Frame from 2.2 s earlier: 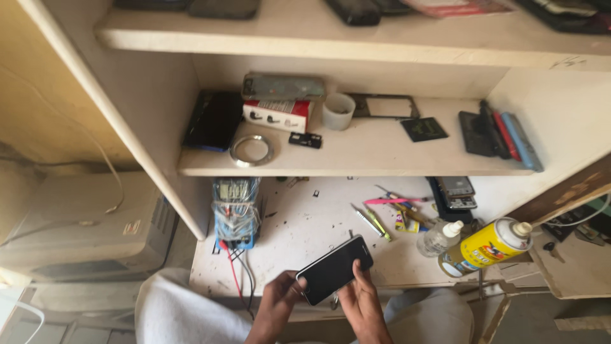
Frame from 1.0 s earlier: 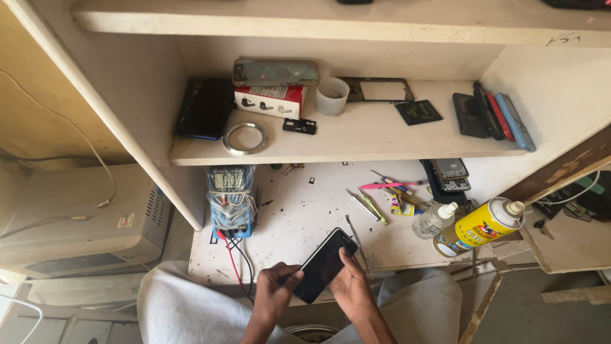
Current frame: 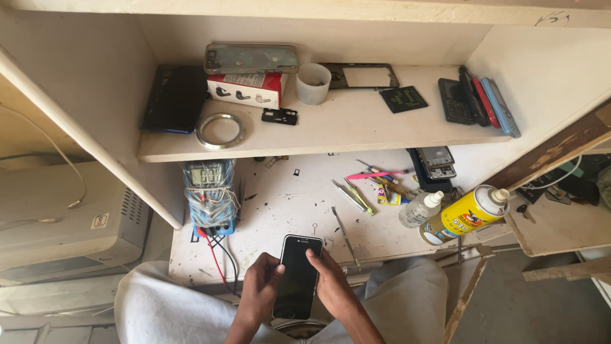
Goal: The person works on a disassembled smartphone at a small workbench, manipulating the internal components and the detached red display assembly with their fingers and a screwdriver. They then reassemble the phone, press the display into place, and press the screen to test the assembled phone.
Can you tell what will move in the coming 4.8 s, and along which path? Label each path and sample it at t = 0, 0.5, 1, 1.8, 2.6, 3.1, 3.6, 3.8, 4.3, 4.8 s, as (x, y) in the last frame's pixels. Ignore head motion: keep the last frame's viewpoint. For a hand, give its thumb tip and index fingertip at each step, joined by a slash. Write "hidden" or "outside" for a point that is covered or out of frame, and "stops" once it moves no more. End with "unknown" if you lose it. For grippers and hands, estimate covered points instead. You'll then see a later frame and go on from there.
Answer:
black smartphone: (297, 277) (303, 267) (298, 262) (281, 269) (287, 271) (288, 272) (283, 272) (282, 273) (281, 272) (289, 270)
small SIM card tray: (296, 172) (296, 172) (296, 172) (296, 172) (296, 172) hidden hidden hidden hidden (308, 252)
left hand: (283, 265)/(279, 269) (287, 259)/(288, 260) (281, 258)/(290, 255) (271, 255)/(292, 268) (279, 258)/(298, 270) (280, 259)/(298, 272) (276, 258)/(296, 270) (276, 259)/(295, 270) (275, 257)/(292, 265) (284, 260)/(288, 261)
right hand: (311, 251)/(303, 245) (315, 249)/(310, 247) (320, 249)/(307, 244) (287, 281)/(290, 244) (295, 177)/(297, 169) (294, 177)/(291, 168) (315, 215)/(320, 210) (323, 239)/(323, 236) (321, 241)/(320, 241) (316, 252)/(313, 252)

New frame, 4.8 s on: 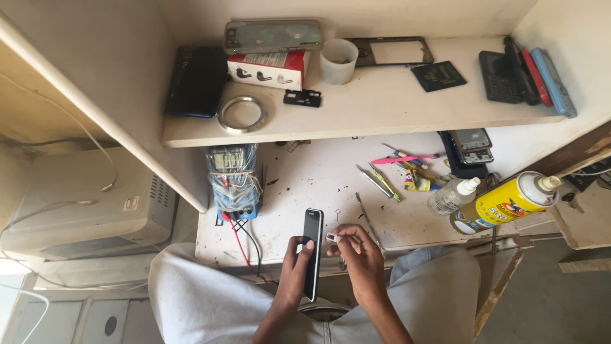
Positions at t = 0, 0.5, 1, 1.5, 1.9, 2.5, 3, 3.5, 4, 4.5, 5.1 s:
left hand: (307, 244)/(311, 246) (309, 242)/(309, 241) (312, 243)/(307, 241) (311, 243)/(305, 240) (309, 241)/(306, 240) (312, 243)/(311, 240) (310, 240)/(307, 239) (311, 241)/(303, 237) (312, 242)/(303, 238) (317, 248)/(305, 243) (329, 258)/(302, 233)
right hand: (340, 238)/(337, 238) (334, 245)/(332, 247) (336, 246)/(334, 246) (334, 249)/(332, 245) (331, 251)/(332, 249) (324, 247)/(324, 248) (331, 248)/(330, 240) (328, 251)/(330, 242) (329, 249)/(328, 236) (335, 247)/(330, 245) (332, 247)/(326, 244)

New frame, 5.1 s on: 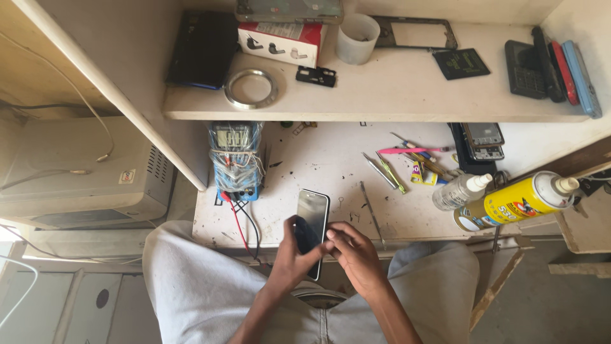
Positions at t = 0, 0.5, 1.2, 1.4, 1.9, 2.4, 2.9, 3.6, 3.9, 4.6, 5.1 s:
black smartphone: (311, 233) (319, 230) (327, 218) (335, 218) (335, 216) (333, 215) (323, 208) (330, 213) (330, 214) (312, 206) (333, 197)
left hand: (330, 245)/(303, 219) (332, 247)/(301, 215) (326, 249)/(326, 237) (328, 259)/(332, 237) (326, 254)/(328, 239) (329, 256)/(327, 241) (319, 248)/(321, 238) (319, 236)/(322, 233) (318, 235)/(325, 233) (305, 231)/(312, 227) (261, 208)/(259, 205)
right hand: (333, 234)/(327, 230) (332, 232)/(329, 231) (351, 220)/(340, 206) (356, 218)/(345, 206) (358, 217)/(347, 204) (355, 218)/(346, 204) (330, 238)/(338, 203) (345, 223)/(343, 209) (344, 224)/(343, 209) (319, 247)/(327, 211) (340, 228)/(344, 202)

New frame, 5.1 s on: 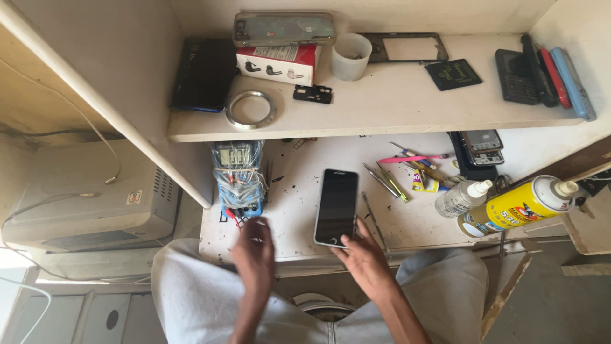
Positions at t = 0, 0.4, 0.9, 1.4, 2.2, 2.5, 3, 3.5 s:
black smartphone: (336, 208) (339, 210) (340, 211) (343, 209) (344, 207) (346, 204) (390, 169) (475, 144)
left hand: (265, 223)/(263, 219) (244, 190)/(242, 198) (244, 191)/(236, 197) (246, 189)/(236, 192) (245, 192)/(236, 190) (275, 225)/(264, 205) (325, 252)/(314, 226) (329, 263)/(314, 228)
right hand: (345, 239)/(347, 212) (348, 238)/(350, 214) (348, 239)/(349, 215) (350, 238)/(352, 213) (350, 235)/(351, 212) (348, 238)/(353, 209) (410, 192)/(395, 190) (492, 132)/(481, 129)

